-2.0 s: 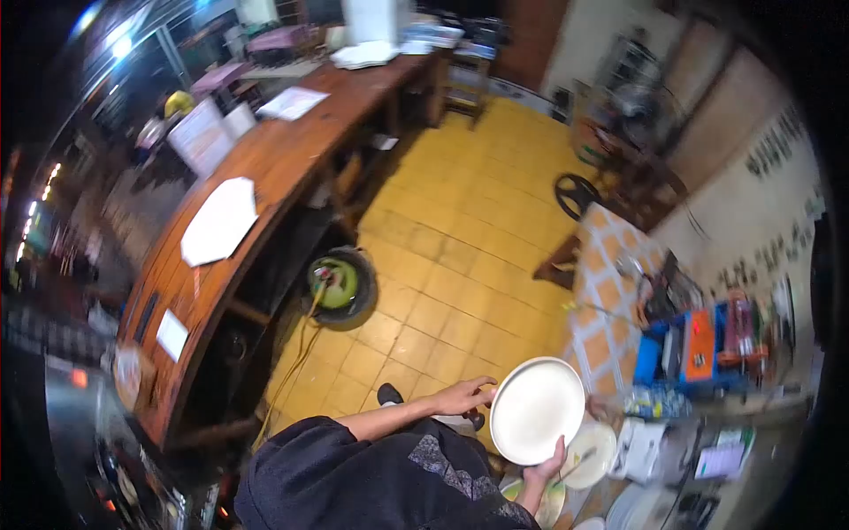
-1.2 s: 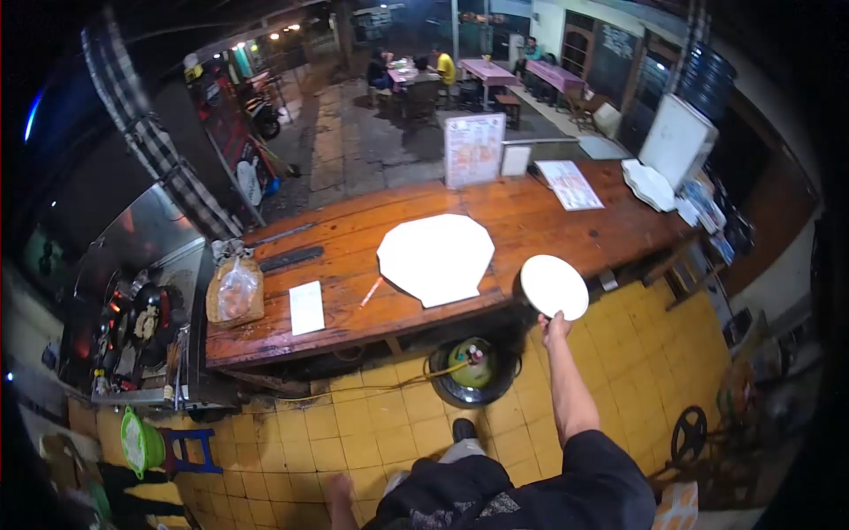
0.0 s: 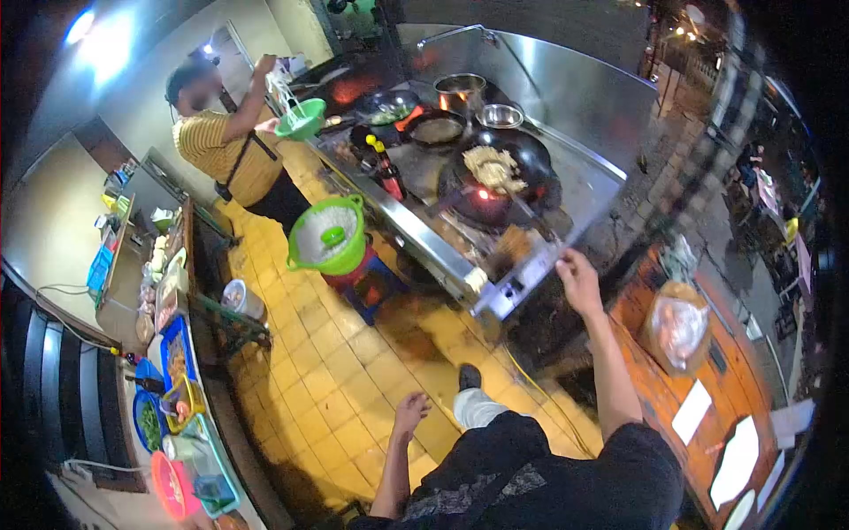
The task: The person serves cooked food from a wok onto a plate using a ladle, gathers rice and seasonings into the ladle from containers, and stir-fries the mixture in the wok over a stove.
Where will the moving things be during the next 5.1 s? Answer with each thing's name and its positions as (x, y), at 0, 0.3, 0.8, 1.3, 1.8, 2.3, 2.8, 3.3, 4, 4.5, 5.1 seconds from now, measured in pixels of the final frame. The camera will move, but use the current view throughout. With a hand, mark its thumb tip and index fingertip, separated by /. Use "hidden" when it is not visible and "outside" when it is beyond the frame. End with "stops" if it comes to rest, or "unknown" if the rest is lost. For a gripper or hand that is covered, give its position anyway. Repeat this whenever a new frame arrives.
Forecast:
black wok: (504, 166) (504, 166) (499, 160) (497, 163) (543, 311) outside outside outside (732, 510) hidden hidden
long metal ladle: (523, 207) (495, 181) (486, 156) (472, 173) (491, 342) outside outside hidden hidden hidden hidden
left hand: (423, 397)/(423, 395) (384, 327)/(385, 329) (446, 205)/(445, 210) (443, 209)/(436, 212) (390, 327)/(389, 320) (428, 504)/(433, 501) outside outside outside unknown
right hand: (560, 268)/(564, 255) (520, 219)/(521, 225) (501, 217)/(507, 202) (462, 246)/(479, 235) (419, 422)/(442, 416) outside outside unknown

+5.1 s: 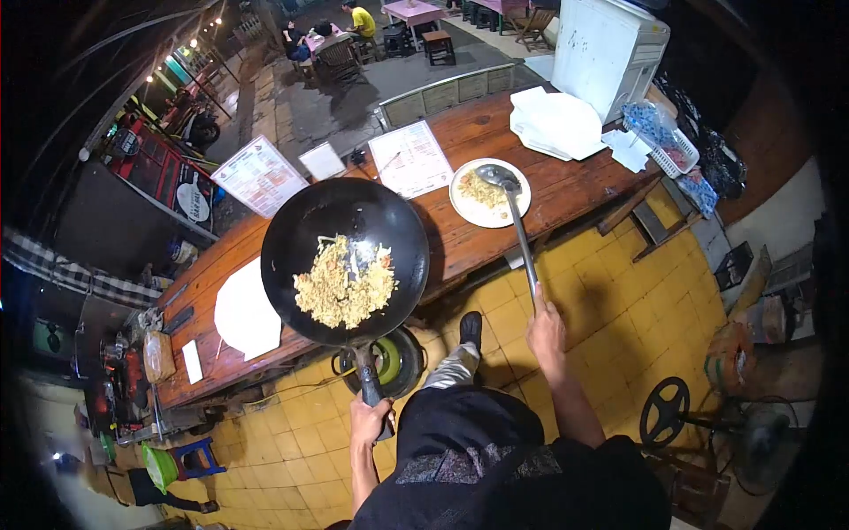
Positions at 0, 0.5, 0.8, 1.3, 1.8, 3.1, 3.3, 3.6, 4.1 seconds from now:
black wok: (345, 261) (419, 185) (441, 164) (445, 150) (452, 140) (420, 138) (403, 145) (383, 184) (413, 291)
long metal ladle: (517, 225) (504, 193) (499, 219) (528, 191) (543, 188) (540, 177) (546, 175) (545, 188) (538, 189)
left hand: (389, 402)/(386, 399) (433, 323)/(427, 320) (468, 294)/(460, 292) (512, 264)/(502, 267) (495, 255)/(483, 258) (472, 256)/(463, 258) (475, 260)/(468, 263) (490, 284)/(486, 289) (537, 355)/(539, 357)
right hand: (538, 318)/(542, 285) (562, 280)/(564, 253) (570, 266)/(561, 248) (601, 224)/(589, 207) (613, 222)/(602, 206) (602, 231)/(596, 209) (603, 232)/(597, 209) (614, 231)/(605, 211) (612, 229)/(600, 209)

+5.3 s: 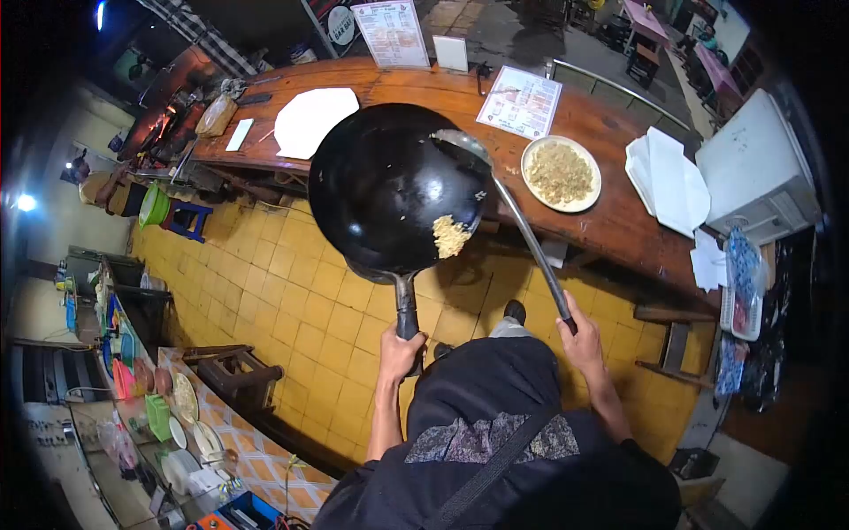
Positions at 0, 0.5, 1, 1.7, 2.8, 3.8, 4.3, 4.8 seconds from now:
black wok: (398, 188) (503, 119) (511, 106) (505, 106) (258, 239) (166, 303) (157, 211) (160, 155)
long metal ladle: (519, 219) (561, 202) (588, 201) (580, 205) (558, 196) (222, 241) (216, 193) (200, 169)
left hand: (424, 337)/(417, 337) (506, 249)/(498, 243) (517, 226)/(510, 222) (508, 229)/(500, 224) (288, 343)/(286, 345) (179, 321)/(181, 324) (155, 251)/(156, 252) (150, 190)/(151, 191)
right hand: (563, 321)/(571, 291) (655, 263)/(649, 236) (674, 255)/(669, 234) (666, 263)/(660, 241) (466, 276)/(486, 261) (191, 255)/(188, 249) (177, 214)/(180, 207) (155, 173)/(161, 172)

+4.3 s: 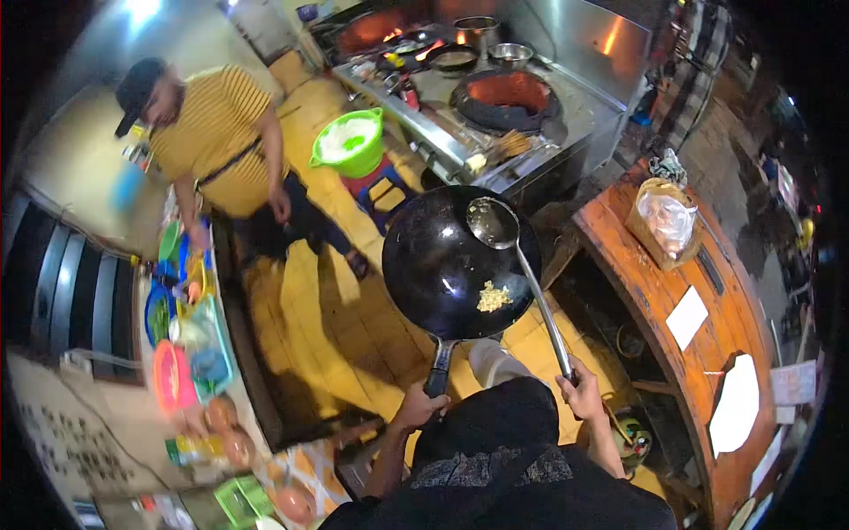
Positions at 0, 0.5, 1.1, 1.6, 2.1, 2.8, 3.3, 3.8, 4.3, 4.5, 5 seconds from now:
black wok: (460, 262) (482, 119) (494, 82) (502, 91) (516, 88) stops
long metal ladle: (531, 278) (500, 184) (496, 101) stops
left hand: (448, 397)/(443, 395) (451, 181)/(447, 182) (459, 113)/(457, 113) (470, 110)/(464, 112) (579, 169)/(580, 157) (607, 232)/(610, 218) stops
right hand: (560, 380)/(567, 360) (512, 178)/(512, 179) (552, 253)/(553, 266) (636, 291)/(641, 291) (687, 311)/(696, 311) (684, 312)/(696, 313) (683, 313)/(692, 310) (681, 315)/(687, 305) (685, 317)/(690, 312) (684, 316)/(689, 313) (487, 394)/(482, 396)

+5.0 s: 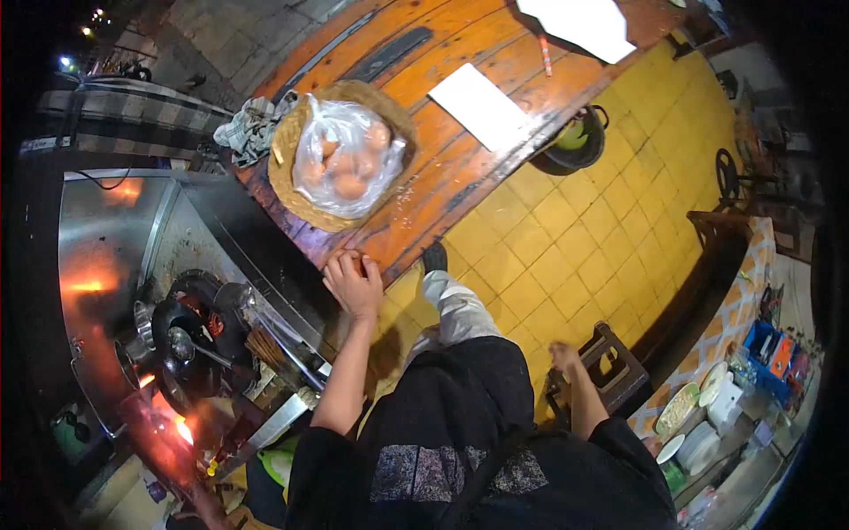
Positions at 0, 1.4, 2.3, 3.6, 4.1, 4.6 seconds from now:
green and yellow plate: (678, 409) (678, 409) (678, 409) (671, 408) (646, 335) (247, 433)
left hand: (366, 258)/(356, 257) (358, 238)/(348, 249) (368, 241)/(361, 252) (453, 334)/(434, 342) (426, 381)/(425, 385) (398, 427)/(402, 428)
right hand: (552, 344)/(552, 345) (602, 292)/(600, 294) (654, 359)/(650, 359) (665, 399)/(668, 391) (626, 365)/(629, 355) (306, 391)/(296, 374)

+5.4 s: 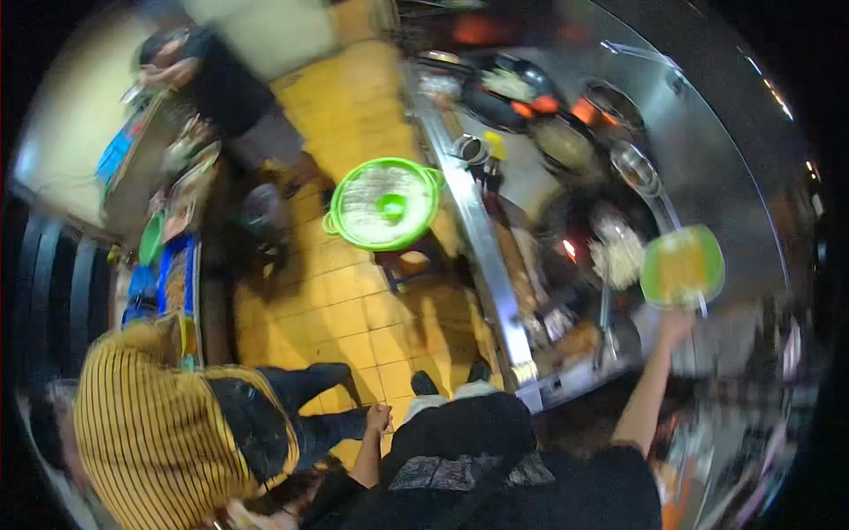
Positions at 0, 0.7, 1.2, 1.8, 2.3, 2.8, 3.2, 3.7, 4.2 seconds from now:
black wok: (600, 238) (600, 238) (600, 238) (600, 238) (600, 238) (600, 238) (600, 238) (616, 235) (622, 238)
long metal ladle: (605, 291) (605, 291) (605, 291) (605, 291) (605, 291) (609, 286) (608, 268) (627, 284) (608, 294)
green and yellow plate: (682, 268) (367, 470) outside outside outside hidden hidden hidden hidden
left hand: (388, 406)/(388, 411) (370, 484)/(378, 471) outside outside outside (393, 404)/(394, 406) (532, 321)/(530, 319) (541, 294)/(543, 289) (521, 300)/(511, 297)
right hand: (674, 296)/(673, 299) (416, 436)/(412, 436) outside/(369, 525) (479, 475)/(482, 467) (593, 394)/(610, 382) (592, 353)/(610, 348) (601, 314)/(596, 316) (593, 343)/(604, 335) (599, 340)/(594, 349)

